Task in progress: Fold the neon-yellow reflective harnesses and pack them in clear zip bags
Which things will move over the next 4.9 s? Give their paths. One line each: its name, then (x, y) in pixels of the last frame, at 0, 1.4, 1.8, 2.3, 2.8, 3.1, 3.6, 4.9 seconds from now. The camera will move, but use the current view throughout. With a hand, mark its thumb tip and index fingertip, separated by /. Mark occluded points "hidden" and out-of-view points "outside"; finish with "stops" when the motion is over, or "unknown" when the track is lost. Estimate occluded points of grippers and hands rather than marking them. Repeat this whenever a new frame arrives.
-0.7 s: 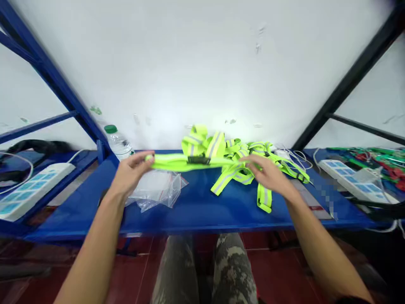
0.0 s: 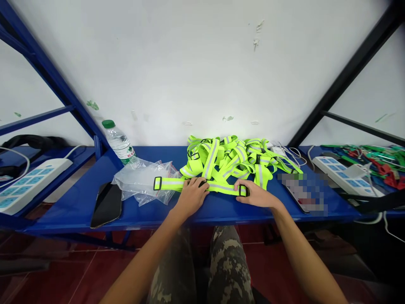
neon-yellow reflective harness: (206, 175) (197, 178) (194, 176) (200, 173) (199, 174) (195, 172) (196, 170) (199, 172)
left hand: (208, 191)/(209, 189) (182, 197)/(182, 203) (177, 195)/(171, 195) (201, 192)/(203, 183) (206, 197)/(207, 193) (204, 202)/(206, 199) stops
right hand: (238, 198)/(236, 192) (202, 193)/(195, 191) (204, 194)/(195, 192) (209, 195)/(200, 195) (205, 159)/(211, 157) (191, 150)/(195, 148) (211, 151)/(207, 143) (213, 155)/(211, 152)

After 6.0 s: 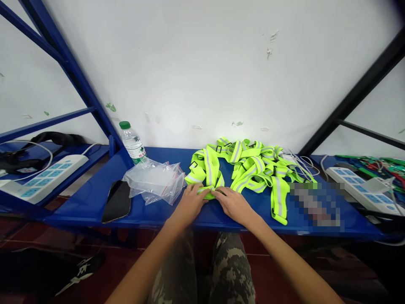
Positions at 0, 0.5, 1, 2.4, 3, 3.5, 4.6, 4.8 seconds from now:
left hand: (208, 201)/(211, 191) (206, 188)/(210, 185) (209, 187)/(208, 184) (204, 177)/(203, 175) (204, 170)/(202, 171) (205, 172)/(203, 173) (207, 162)/(203, 166) (207, 161)/(203, 164)
right hand: (219, 199)/(210, 193) (212, 200)/(208, 189) (213, 189)/(209, 187) (213, 186)/(210, 184) (212, 176)/(211, 178) (211, 179)/(211, 180) (215, 170)/(210, 171) (213, 176)/(212, 174)

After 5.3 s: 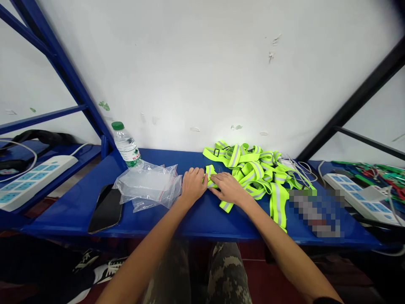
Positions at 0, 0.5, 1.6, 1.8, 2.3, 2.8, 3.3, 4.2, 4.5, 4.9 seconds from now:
clear zip bag: (149, 184) (149, 184) (149, 184) (149, 184) (161, 180) (182, 165) (185, 163) (188, 158) (189, 163) (197, 163)
left hand: (207, 174)/(203, 177) (209, 168)/(204, 171) (202, 166)/(202, 165) (202, 166)/(203, 166) (178, 178)/(182, 168) (195, 171)/(194, 170) (194, 164)/(194, 165) (205, 170)/(206, 170) (208, 171)/(209, 172) (213, 176)/(215, 177)
right hand: (210, 188)/(209, 180) (211, 177)/(211, 177) (204, 184)/(205, 172) (204, 184)/(206, 175) (205, 181)/(209, 172) (215, 173)/(221, 166) (212, 179)/(216, 173) (210, 176)/(215, 169) (209, 177)/(215, 169) (212, 176)/(218, 165)

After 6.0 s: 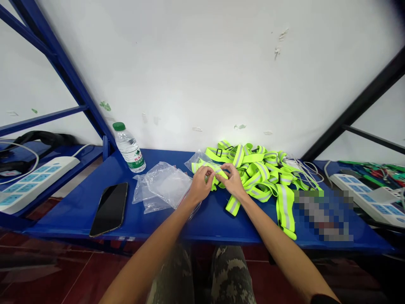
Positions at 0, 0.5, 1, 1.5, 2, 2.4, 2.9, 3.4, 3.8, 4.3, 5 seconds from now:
neon-yellow reflective harness: (209, 171) (209, 167) (208, 166) (213, 166) (209, 166) (213, 165) (212, 164) (211, 165) (207, 161) stops
clear zip bag: (202, 165) (206, 165) (207, 166) (212, 167) (210, 167) (213, 166) (212, 167) (211, 167) (207, 164) stops
left hand: (214, 173)/(215, 175) (217, 182)/(216, 176) (207, 177)/(205, 167) (216, 179)/(208, 167) (204, 173)/(202, 171) (210, 174)/(208, 170) (203, 173)/(206, 175) (203, 178)/(208, 175) (207, 177)/(208, 174) (204, 178)/(209, 175) (208, 178)/(213, 173)
right hand: (217, 175)/(221, 169) (214, 175)/(223, 174) (213, 176)/(217, 174) (222, 175)/(222, 168) (217, 180)/(219, 180) (221, 176)/(223, 172) (226, 178)/(222, 177) (225, 175)/(220, 176) (221, 175)/(216, 175) (219, 174)/(215, 172) (220, 172)/(215, 170)

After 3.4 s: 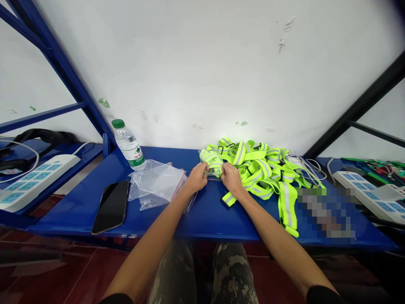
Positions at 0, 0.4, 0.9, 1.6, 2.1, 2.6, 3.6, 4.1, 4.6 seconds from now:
neon-yellow reflective harness: (212, 162) (208, 159) (209, 158) (211, 158) (211, 160) (212, 159) (225, 159) (206, 163) (204, 173)
clear zip bag: (212, 165) (208, 161) (209, 161) (211, 161) (211, 163) (212, 161) (225, 159) (210, 160) (206, 170)
left hand: (203, 175)/(209, 173) (207, 175)/(209, 172) (205, 176)/(210, 173) (209, 176)/(214, 171) (208, 177)/(213, 174) (210, 176)/(210, 178) (222, 165)/(223, 156) (226, 160)/(221, 153) (219, 160)/(214, 160)
right hand: (226, 173)/(222, 173) (222, 172)/(217, 173) (220, 172)/(216, 170) (221, 170)/(216, 168) (226, 178)/(221, 179) (222, 179)/(220, 176) (235, 159)/(235, 157) (228, 165)/(227, 167) (222, 167)/(220, 166)

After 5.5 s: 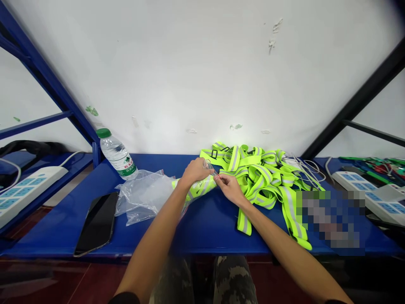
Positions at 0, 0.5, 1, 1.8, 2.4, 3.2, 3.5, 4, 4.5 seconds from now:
left hand: (214, 171)/(208, 170) (214, 168)/(207, 166) (211, 162)/(209, 163) (215, 177)/(209, 169) (214, 172)/(204, 161) (217, 174)/(207, 161) (219, 175)/(208, 162) (221, 174)/(210, 161) (216, 174)/(211, 159)
right hand: (213, 178)/(215, 185) (215, 179)/(217, 180) (215, 180)/(214, 185) (213, 182)/(214, 186) (217, 178)/(223, 175) (217, 177)/(220, 172) stops

